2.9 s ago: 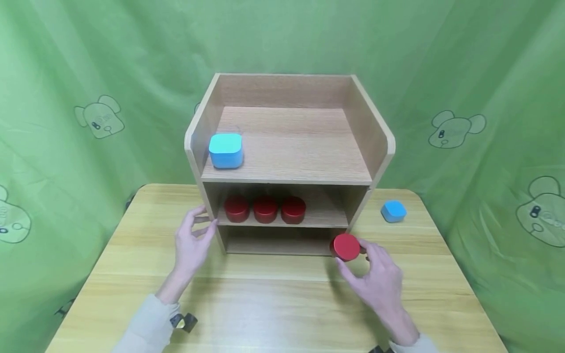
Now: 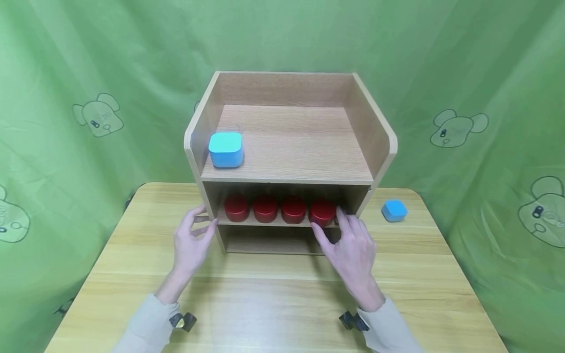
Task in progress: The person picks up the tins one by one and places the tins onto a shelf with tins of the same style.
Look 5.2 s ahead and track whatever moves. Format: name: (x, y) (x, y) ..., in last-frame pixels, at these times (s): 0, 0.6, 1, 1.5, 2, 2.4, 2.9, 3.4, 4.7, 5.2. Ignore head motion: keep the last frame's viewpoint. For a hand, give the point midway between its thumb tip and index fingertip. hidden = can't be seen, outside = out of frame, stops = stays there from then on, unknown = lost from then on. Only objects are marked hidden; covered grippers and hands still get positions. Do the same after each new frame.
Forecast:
right hand: (339, 216) (361, 233) (386, 231) (402, 227) (406, 220) (410, 214) (411, 212) (410, 214) stops

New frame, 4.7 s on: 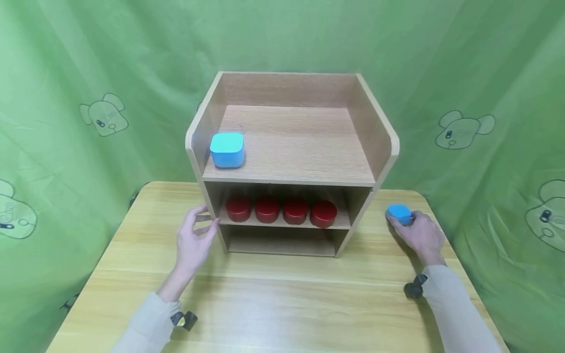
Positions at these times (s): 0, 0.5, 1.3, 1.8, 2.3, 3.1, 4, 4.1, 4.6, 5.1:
square blue tin: (399, 215) (398, 216) (391, 224) (390, 228) (387, 233) (372, 229) (329, 217) (323, 215) (302, 196) (287, 179)
right hand: (413, 216) (411, 219) (404, 228) (403, 235) (400, 241) (387, 237) (343, 225) (339, 223) (318, 206) (304, 191)

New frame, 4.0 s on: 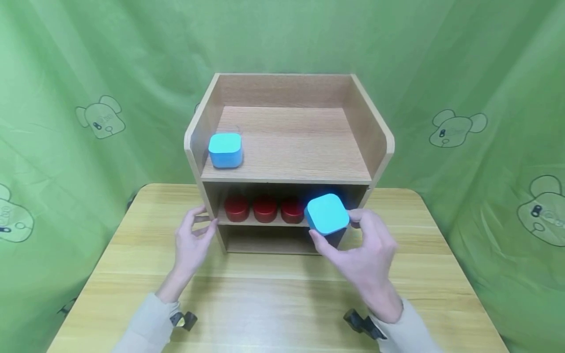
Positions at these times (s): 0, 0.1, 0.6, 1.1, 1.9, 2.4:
square blue tin: (327, 215) (321, 213) (300, 194) (285, 178) (271, 162) (263, 158)
right hand: (341, 222) (337, 221) (316, 205) (302, 189) (288, 171) (280, 170)

